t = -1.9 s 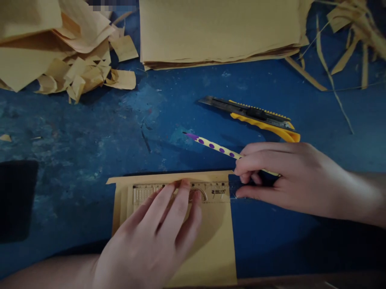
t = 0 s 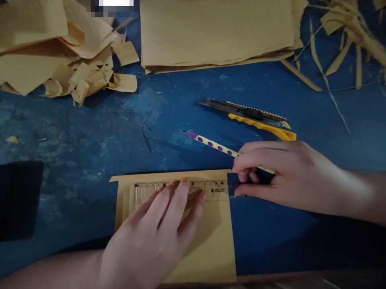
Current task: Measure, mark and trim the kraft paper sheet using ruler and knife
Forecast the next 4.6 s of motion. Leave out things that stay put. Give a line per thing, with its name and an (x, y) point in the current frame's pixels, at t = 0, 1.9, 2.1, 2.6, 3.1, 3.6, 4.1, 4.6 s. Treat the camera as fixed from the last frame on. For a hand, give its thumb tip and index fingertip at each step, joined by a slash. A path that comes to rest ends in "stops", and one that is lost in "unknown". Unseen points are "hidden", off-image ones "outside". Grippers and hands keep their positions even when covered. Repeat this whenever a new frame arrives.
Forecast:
yellow pencil with purple dots: (233, 154) (329, 210) (321, 202) (307, 186) (291, 189) (278, 196) (277, 195) (278, 193)
left hand: (181, 214)/(202, 195) (172, 217)/(197, 200) (175, 219)/(198, 200) (175, 217)/(200, 195) (184, 224)/(201, 198) (190, 229)/(202, 199) (188, 227)/(202, 198) (182, 227)/(203, 198)
right hand: (231, 185)/(237, 178) (370, 256)/(319, 239) unknown

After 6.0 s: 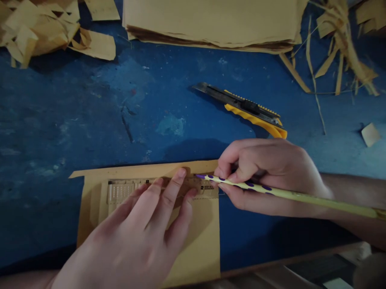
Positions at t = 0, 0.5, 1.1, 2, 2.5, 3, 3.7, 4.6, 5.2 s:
yellow pencil with purple dots: (276, 192) (281, 190) (282, 189) (285, 185) (291, 191) (290, 192) (290, 188) (300, 188) (299, 188)
left hand: (168, 229)/(191, 197) (176, 230)/(191, 196) (175, 232)/(189, 197) (174, 227)/(191, 195) (169, 230)/(188, 198) (164, 229)/(189, 194) (164, 227)/(189, 194) (167, 229)/(188, 197) (169, 232)/(188, 198)
right hand: (220, 181)/(248, 191) (229, 181)/(251, 192) (229, 180)/(251, 190) (230, 180)/(254, 189) (234, 181)/(250, 189) (234, 180)/(256, 191) (233, 178)/(254, 186) (239, 181)/(268, 190) (239, 182)/(267, 189)

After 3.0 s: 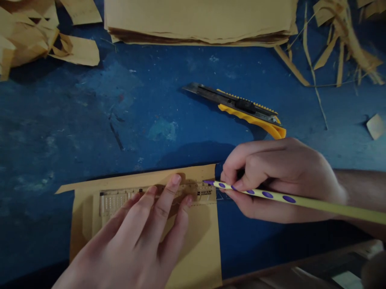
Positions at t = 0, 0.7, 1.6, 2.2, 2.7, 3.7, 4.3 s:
yellow pencil with purple dots: (291, 199) (290, 195) (301, 196) (300, 195) (299, 194) (299, 192) (329, 204)
clear plastic ruler: (173, 197) (173, 197) (172, 198) (172, 197) (172, 198) (172, 197) (186, 230)
left hand: (161, 239)/(186, 201) (162, 237)/(186, 201) (165, 238)/(185, 203) (168, 241)/(185, 205) (168, 242)/(185, 203) (166, 238)/(186, 202) (180, 287)/(197, 247)
right hand: (231, 186)/(253, 199) (230, 184)/(252, 194) (236, 186)/(266, 198) (237, 187)/(265, 197) (235, 186)/(266, 196) (237, 185)/(265, 194) (251, 189)/(281, 210)

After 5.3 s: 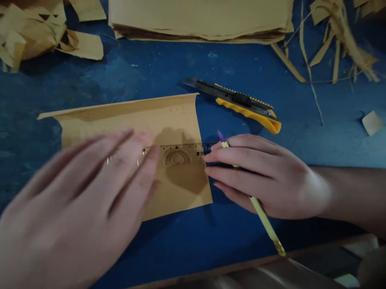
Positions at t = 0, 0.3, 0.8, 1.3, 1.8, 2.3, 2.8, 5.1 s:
yellow pencil with purple dots: (249, 193) (251, 188) (254, 217) (256, 218) (258, 218) (256, 218) stops
clear plastic ruler: (166, 157) (173, 171) (179, 206) (180, 209) stops
right hand: (222, 180)/(209, 178) (219, 180)/(210, 173) (219, 208)/(224, 197) (220, 210)/(229, 199) (220, 210)/(228, 198) (221, 211)/(228, 199) (220, 211)/(224, 202) (220, 206)/(221, 203)

